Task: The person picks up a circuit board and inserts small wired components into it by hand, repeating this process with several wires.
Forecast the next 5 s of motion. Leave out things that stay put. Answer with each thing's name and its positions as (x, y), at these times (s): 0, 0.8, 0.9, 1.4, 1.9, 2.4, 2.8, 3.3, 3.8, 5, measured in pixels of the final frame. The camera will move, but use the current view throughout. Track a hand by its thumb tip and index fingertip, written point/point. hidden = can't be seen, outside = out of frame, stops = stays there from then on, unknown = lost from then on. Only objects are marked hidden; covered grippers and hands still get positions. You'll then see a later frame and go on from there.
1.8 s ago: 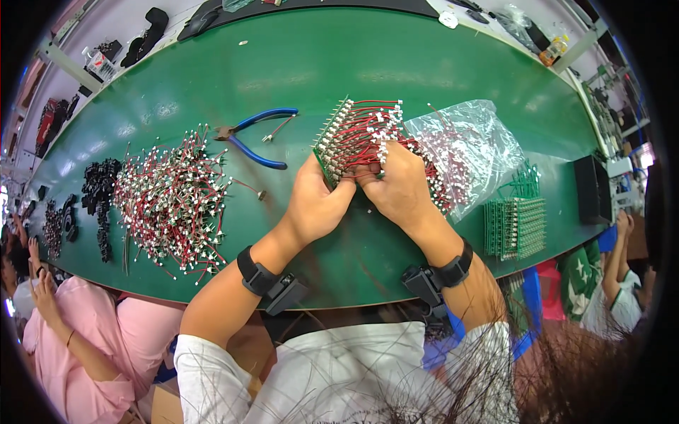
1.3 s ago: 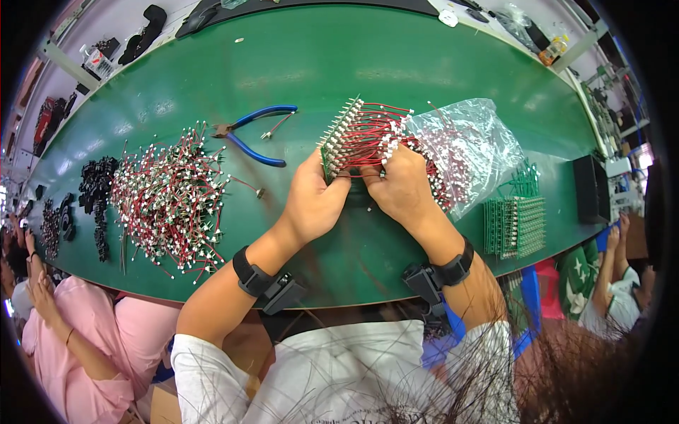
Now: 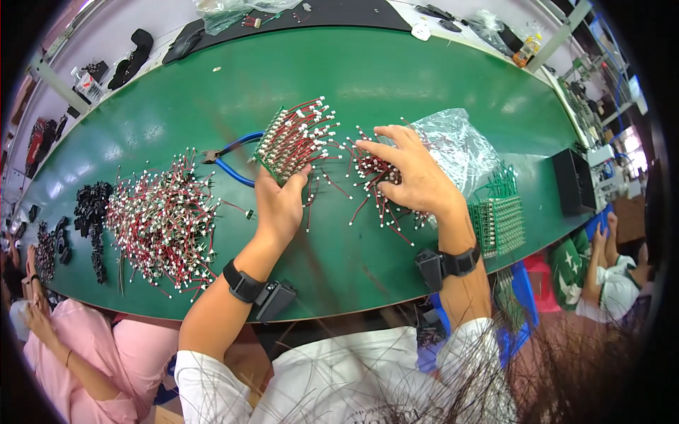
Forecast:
green circuit board with red wires: (282, 145) (281, 147) (281, 147) (282, 146) (282, 147) (285, 147) (287, 148) (293, 149) (306, 153) (326, 158)
small bunch of red wires with white connectors: (371, 165) (368, 146) (368, 143) (376, 136) (386, 135) (391, 134) (379, 143) (369, 164) (357, 175) (360, 179)
left hand: (301, 170)/(299, 146) (302, 171)/(288, 140) (301, 171)/(287, 140) (302, 170)/(289, 140) (299, 173)/(290, 139) (302, 173)/(291, 140) (304, 174)/(293, 143) (311, 177)/(304, 143) (328, 183)/(319, 145) (334, 194)/(332, 145)
right hand: (380, 172)/(370, 153) (370, 150)/(371, 147) (371, 147)/(371, 145) (372, 137)/(359, 135) (377, 136)/(363, 132) (383, 137)/(369, 131) (372, 144)/(368, 140) (349, 167)/(352, 164) (343, 181)/(346, 177) (346, 182)/(342, 172)

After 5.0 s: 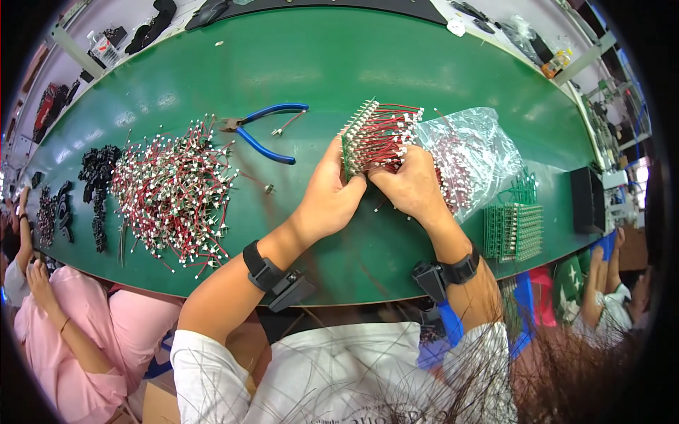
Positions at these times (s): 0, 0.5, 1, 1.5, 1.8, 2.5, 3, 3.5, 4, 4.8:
green circuit board with red wires: (359, 139) (356, 139) (358, 140) (353, 137) (355, 137) (358, 140) (358, 139) (356, 139) (357, 139) (306, 118)
left hand: (362, 177)/(366, 126) (361, 175)/(363, 124) (358, 175)/(359, 123) (357, 175)/(364, 130) (358, 173)/(362, 126) (358, 176)/(359, 127) (359, 176)/(360, 126) (352, 172)/(362, 136) (355, 170)/(364, 138) (325, 149)/(315, 114)
right hand: (376, 167)/(372, 156) (373, 163)/(374, 150) (370, 165)/(371, 152) (372, 166)/(373, 157) (373, 166)/(371, 156) (366, 168)/(370, 152) (368, 166)/(368, 150) (374, 166)/(370, 151) (372, 165)/(372, 152) (376, 153)/(376, 149)

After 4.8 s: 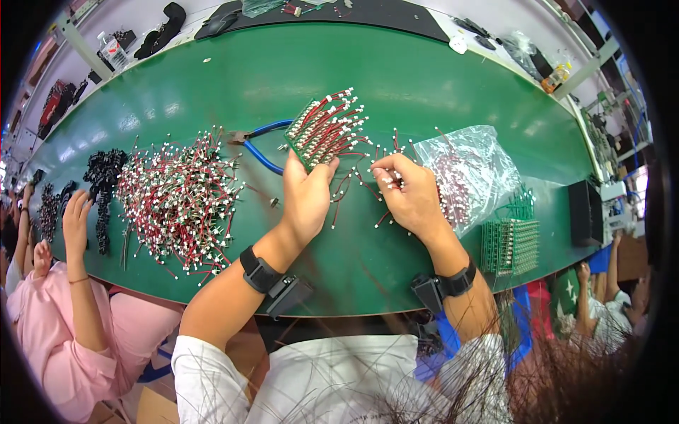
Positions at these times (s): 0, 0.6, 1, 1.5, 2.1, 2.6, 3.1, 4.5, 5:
green circuit board with red wires: (312, 135) (338, 144) (338, 144) (346, 148) (355, 152) (355, 153) (359, 154) (314, 133) hidden
small bunch of red wires with white connectors: (390, 180) (373, 198) (377, 196) (385, 183) (385, 187) (383, 190) (385, 190) (382, 178) (382, 185)
left hand: (329, 165)/(321, 130) (350, 174)/(349, 140) (352, 174)/(350, 141) (359, 181)/(359, 144) (362, 193)/(369, 145) (359, 194)/(370, 152) (357, 191)/(372, 156) (327, 166)/(322, 129) unknown
right hand: (378, 170)/(378, 166) (356, 192)/(355, 185) (357, 193)/(358, 187) (373, 180)/(370, 171) (371, 182)/(371, 171) (370, 183)/(368, 173) (372, 183)/(368, 173) (376, 177)/(374, 171) (369, 181)/(369, 175)

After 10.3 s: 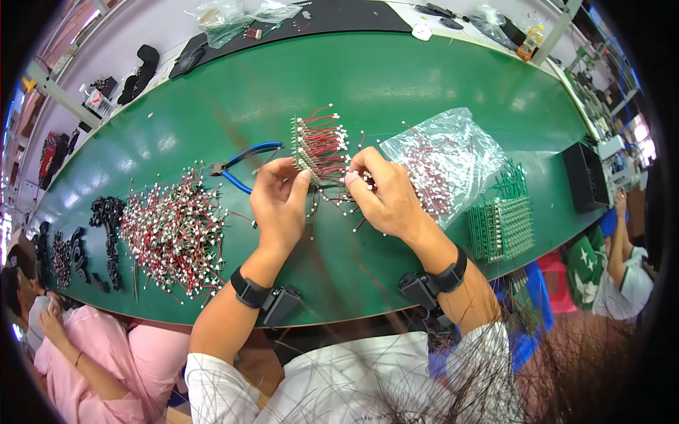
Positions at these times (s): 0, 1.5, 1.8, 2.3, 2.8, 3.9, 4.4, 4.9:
green circuit board with red wires: (303, 151) (328, 154) (327, 155) (329, 157) (329, 157) (308, 151) (320, 155) hidden
small bunch of red wires with white connectors: (365, 180) (354, 191) (355, 190) (355, 191) (356, 190) (364, 181) (361, 190) (362, 192)
left hand: (306, 173)/(293, 159) (326, 191)/(320, 174) (328, 190)/(319, 175) (327, 192)/(321, 175) (329, 192)/(321, 175) (315, 179)/(302, 166) (323, 186)/(313, 174) unknown
right hand: (351, 178)/(356, 171) (345, 185)/(346, 182) (345, 186)/(347, 182) (344, 186)/(346, 183) (343, 185)/(345, 180) (354, 173)/(353, 166) (345, 179)/(342, 176) (343, 184)/(340, 179)

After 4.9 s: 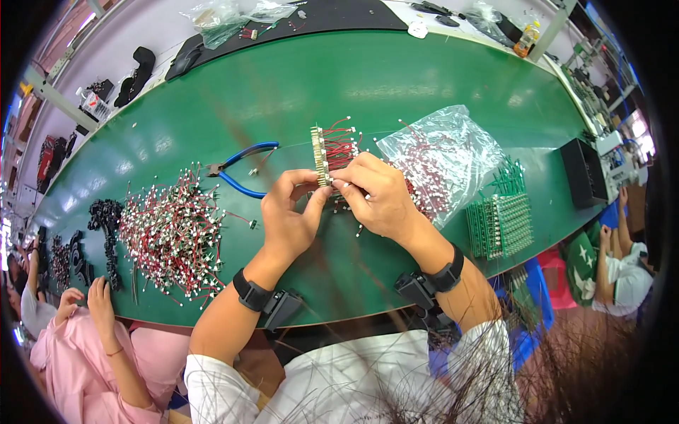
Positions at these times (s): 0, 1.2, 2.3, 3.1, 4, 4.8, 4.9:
green circuit board with red wires: hidden hidden (327, 161) hidden (325, 161) (304, 150) (304, 151)
small bunch of red wires with white connectors: (360, 191) (364, 191) (362, 189) (361, 188) (359, 190) (369, 173) (367, 175)
right hand: (340, 182)/(337, 178) (344, 184)/(342, 181) (347, 185)/(345, 178) (346, 185)/(346, 181) (341, 187)/(343, 183) (360, 172)/(358, 162) (359, 171)/(356, 160)

